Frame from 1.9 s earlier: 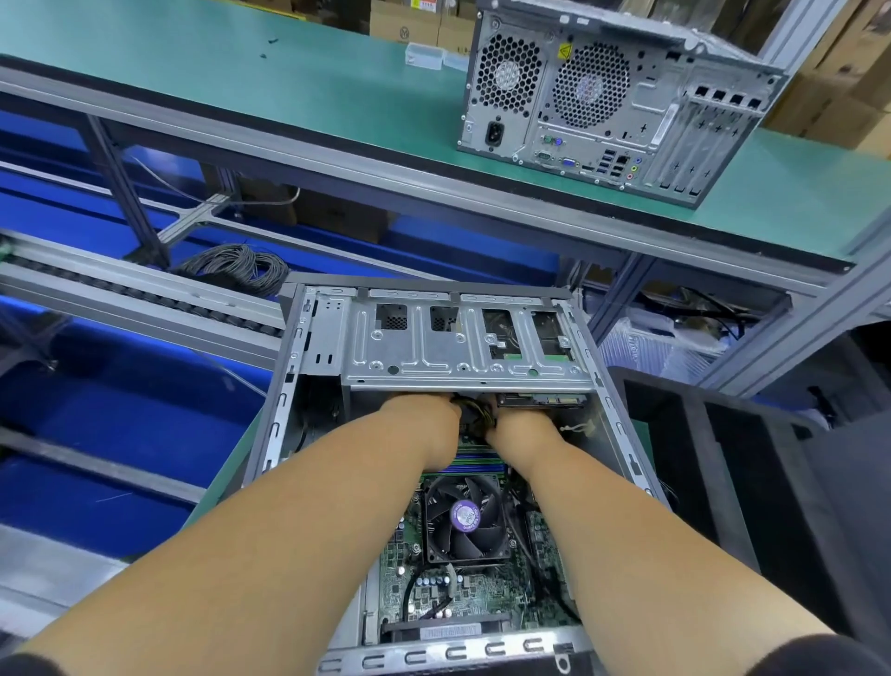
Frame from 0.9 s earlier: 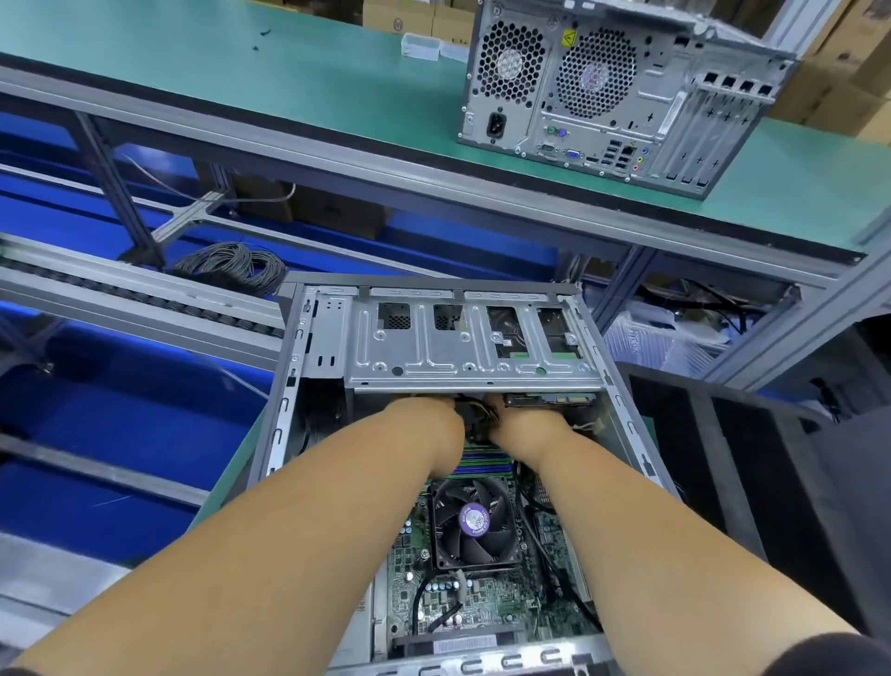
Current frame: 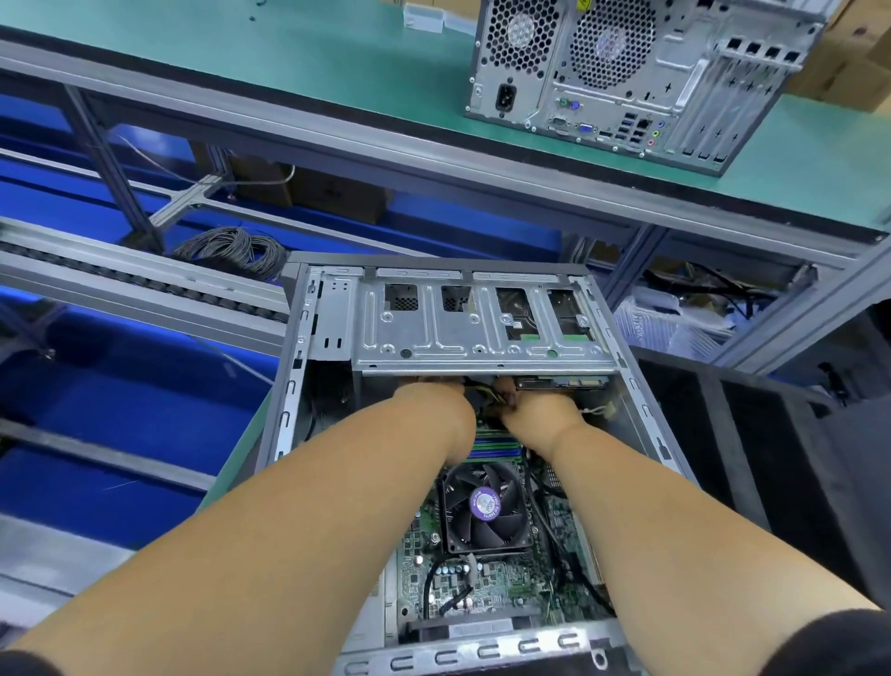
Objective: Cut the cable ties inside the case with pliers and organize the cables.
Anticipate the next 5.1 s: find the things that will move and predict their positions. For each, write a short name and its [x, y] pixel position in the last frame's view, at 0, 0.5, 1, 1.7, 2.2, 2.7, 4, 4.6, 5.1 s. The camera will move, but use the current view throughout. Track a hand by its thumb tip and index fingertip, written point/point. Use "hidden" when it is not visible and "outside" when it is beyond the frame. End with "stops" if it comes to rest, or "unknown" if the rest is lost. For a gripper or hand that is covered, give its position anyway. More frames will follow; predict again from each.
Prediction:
left hand: [441, 439]/[453, 424] [445, 440]/[455, 426] [444, 447]/[459, 418] [444, 449]/[455, 426] [452, 445]/[454, 439] [449, 447]/[452, 437] [451, 409]/[455, 408] [449, 400]/[450, 398] [443, 408]/[448, 408]
right hand: [503, 404]/[500, 401] [487, 405]/[480, 374] [495, 406]/[499, 407] [514, 402]/[507, 391] [509, 413]/[512, 402] [500, 408]/[515, 424] [506, 415]/[501, 405] [511, 414]/[505, 408] [513, 415]/[508, 412]

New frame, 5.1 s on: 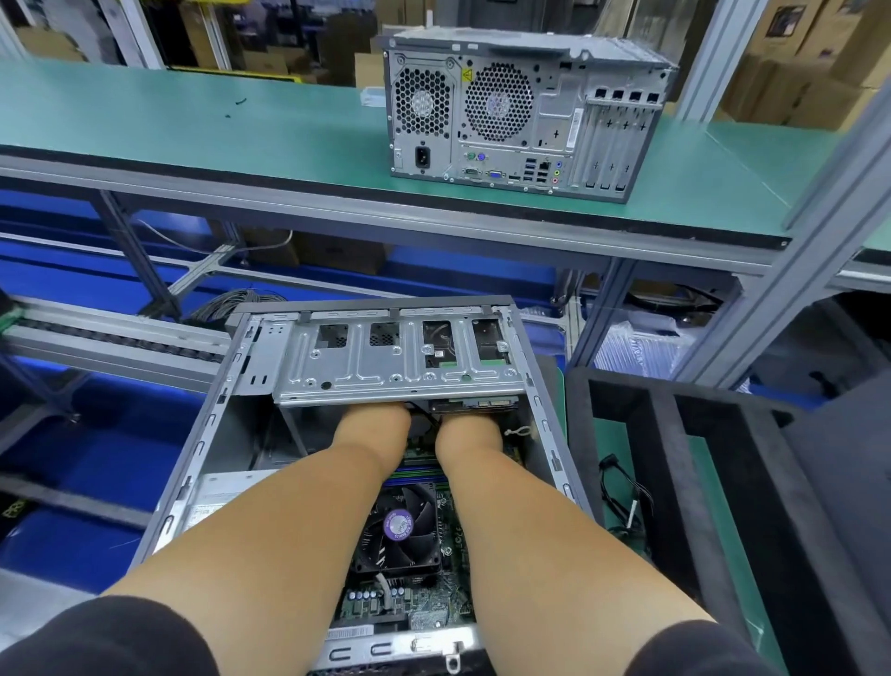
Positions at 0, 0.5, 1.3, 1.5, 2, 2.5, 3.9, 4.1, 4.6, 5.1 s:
yellow and black power cable bundle: [422, 424] [419, 424] [419, 425] [417, 425] [410, 425] [394, 430] [388, 419] [359, 429] [354, 439] [358, 415]
left hand: [378, 436]/[386, 436] [379, 432]/[386, 432] [387, 436]/[386, 432] [387, 435]/[386, 431] [371, 447]/[381, 439] [341, 453]/[341, 461] [352, 443]/[340, 460] [306, 452]/[305, 458] [303, 446]/[301, 450] [397, 443]/[402, 437]
right hand: [450, 439]/[450, 437] [448, 440]/[448, 439] [449, 441]/[450, 434] [448, 439]/[448, 434] [424, 430]/[432, 438] [411, 437]/[413, 420] [378, 444]/[390, 432] [385, 421]/[396, 422] [390, 435]/[403, 426] [467, 446]/[475, 438]

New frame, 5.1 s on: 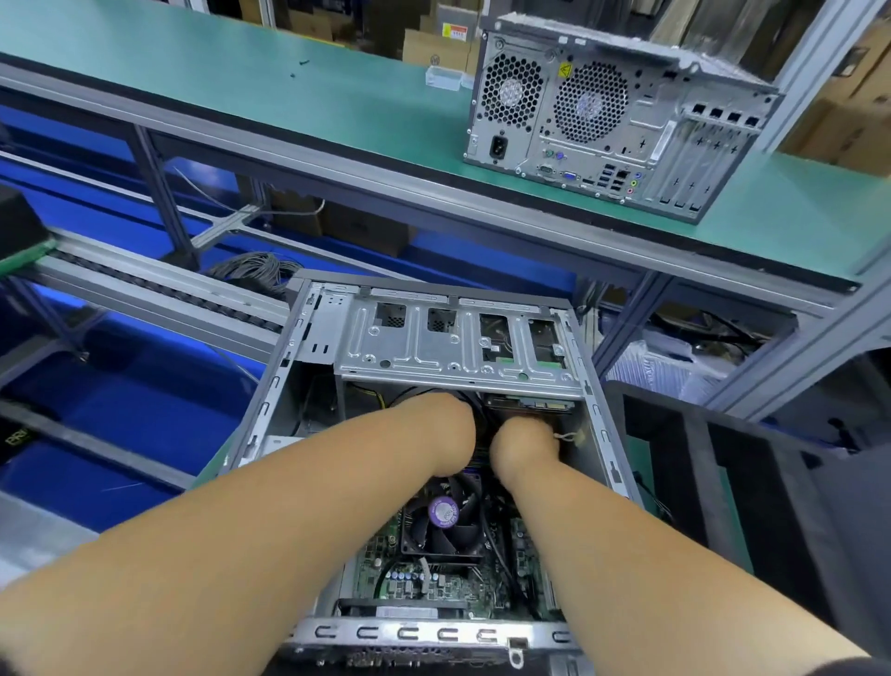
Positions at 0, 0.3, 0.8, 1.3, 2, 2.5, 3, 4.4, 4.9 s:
yellow and black power cable bundle: [404, 397] [409, 397] [389, 410] [388, 410] [391, 412] [395, 405] [475, 429] [473, 421] [464, 424]
left hand: [449, 432]/[450, 426] [451, 442]/[448, 445] [465, 418]/[458, 419] [463, 413]/[457, 410] [460, 428]/[461, 427] [454, 449]/[479, 409] [462, 421]/[461, 414] [461, 409]/[466, 394] [426, 431]/[455, 404]
right hand: [506, 444]/[511, 437] [505, 438]/[505, 439] [506, 429]/[497, 431] [502, 426]/[489, 428] [508, 431]/[499, 434] [508, 429]/[503, 430] [498, 420]/[490, 421] [493, 425]/[486, 420] [479, 441]/[478, 439]

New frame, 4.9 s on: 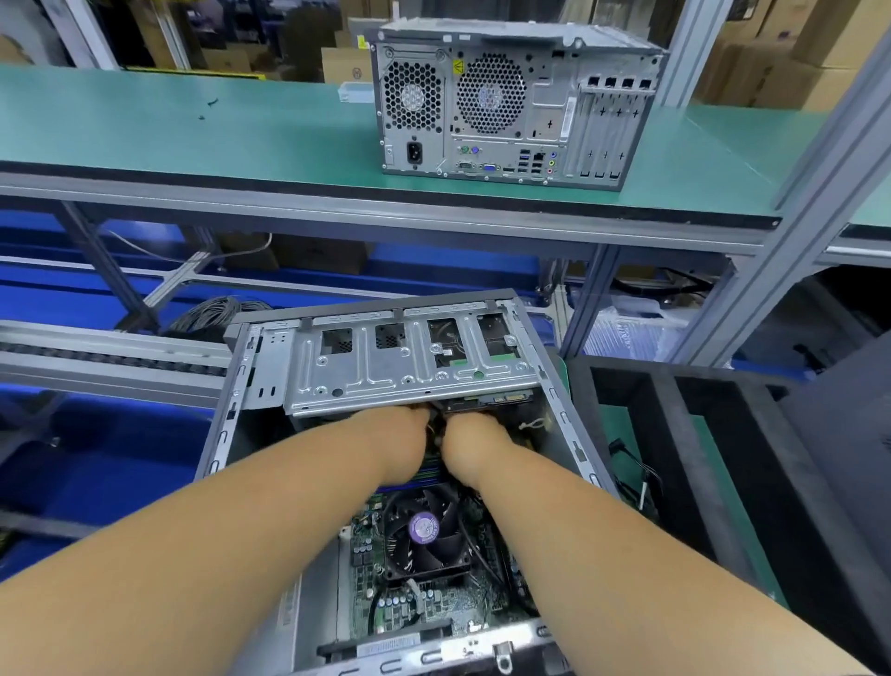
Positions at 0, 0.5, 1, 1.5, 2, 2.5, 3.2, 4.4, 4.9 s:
yellow and black power cable bundle: [434, 432] [339, 440] [250, 432] [287, 419] [293, 421] [288, 429] [271, 428] [314, 424] [303, 424]
left hand: [395, 448]/[421, 413] [340, 444]/[351, 422] [226, 417]/[235, 411] [265, 406]/[254, 390] [284, 422]/[287, 419] [245, 437]/[280, 412] [279, 452]/[270, 445] [354, 429]/[342, 423] [317, 409]/[298, 413]
right hand: [453, 445]/[453, 443] [416, 458]/[423, 449] [389, 466]/[379, 460] [387, 450]/[375, 438] [373, 472]/[329, 444] [325, 482]/[315, 448] [339, 463]/[287, 453] [361, 443]/[368, 443] [353, 458]/[361, 449]

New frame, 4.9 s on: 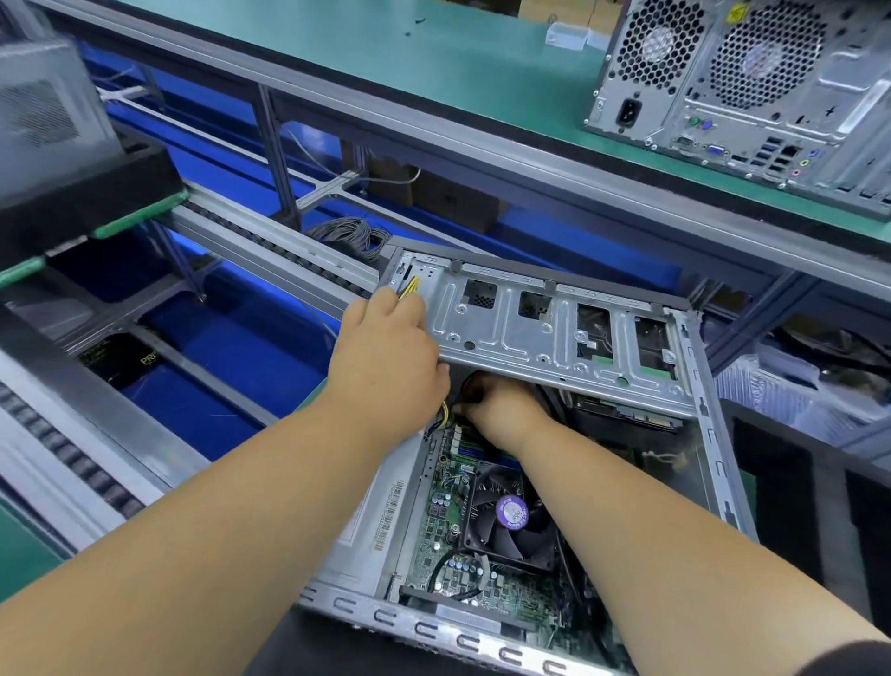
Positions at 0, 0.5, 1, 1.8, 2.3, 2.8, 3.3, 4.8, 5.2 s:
yellow and black power cable bundle: [429, 365] [426, 361] [431, 360] [442, 368] [438, 368] [437, 368] [436, 372] [407, 339] [406, 337]
left hand: [449, 356]/[426, 352] [465, 337]/[423, 370] [451, 335]/[428, 347] [459, 338]/[440, 358] [466, 341]/[446, 364] [471, 352]/[450, 372] [486, 354]/[461, 376] [476, 400]/[484, 405] [474, 398]/[481, 404]
right hand: [453, 413]/[461, 406] [525, 392]/[514, 379] [511, 424]/[512, 428] [440, 480]/[460, 470] [456, 458]/[458, 465] [450, 460]/[457, 465] [428, 480]/[457, 440] [471, 606]/[452, 601] [462, 589]/[459, 590]

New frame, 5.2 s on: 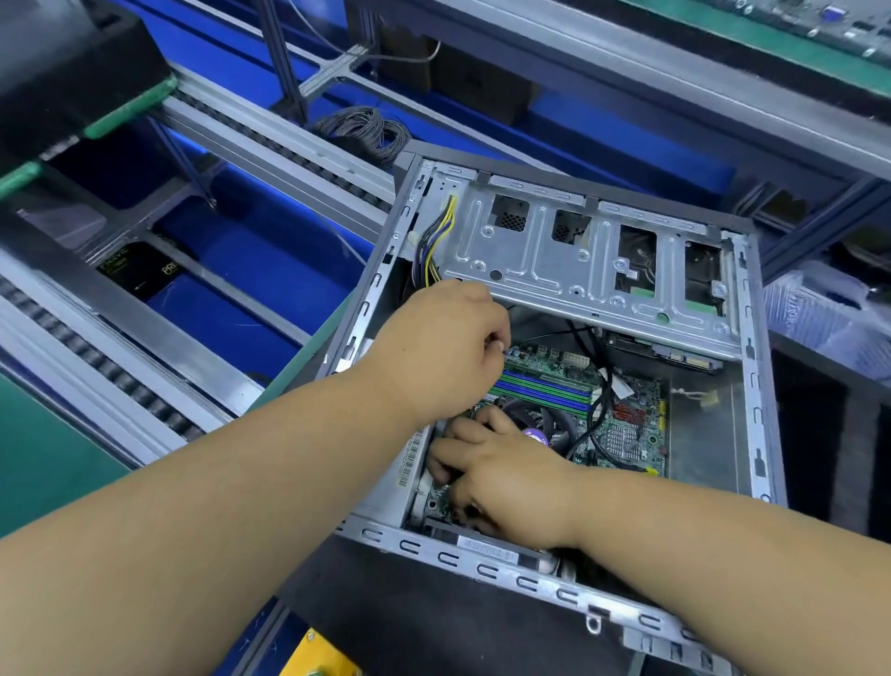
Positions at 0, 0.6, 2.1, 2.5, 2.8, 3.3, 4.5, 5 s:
long black cable: [590, 426] [590, 426] [600, 450] [610, 451] [590, 450] [585, 437] [548, 433] [540, 425]
left hand: [499, 336]/[506, 341] [496, 337]/[502, 340] [500, 344]/[508, 347] [562, 450]/[566, 385] [539, 509]/[561, 415] [536, 504]/[564, 410] [568, 397]/[577, 406] [525, 387]/[535, 382]
right hand: [480, 510]/[477, 510] [484, 508]/[477, 510] [599, 428]/[598, 440] [629, 456]/[621, 464] [599, 520]/[614, 523] [588, 521]/[604, 517] [659, 414]/[635, 414] [583, 394]/[601, 398]

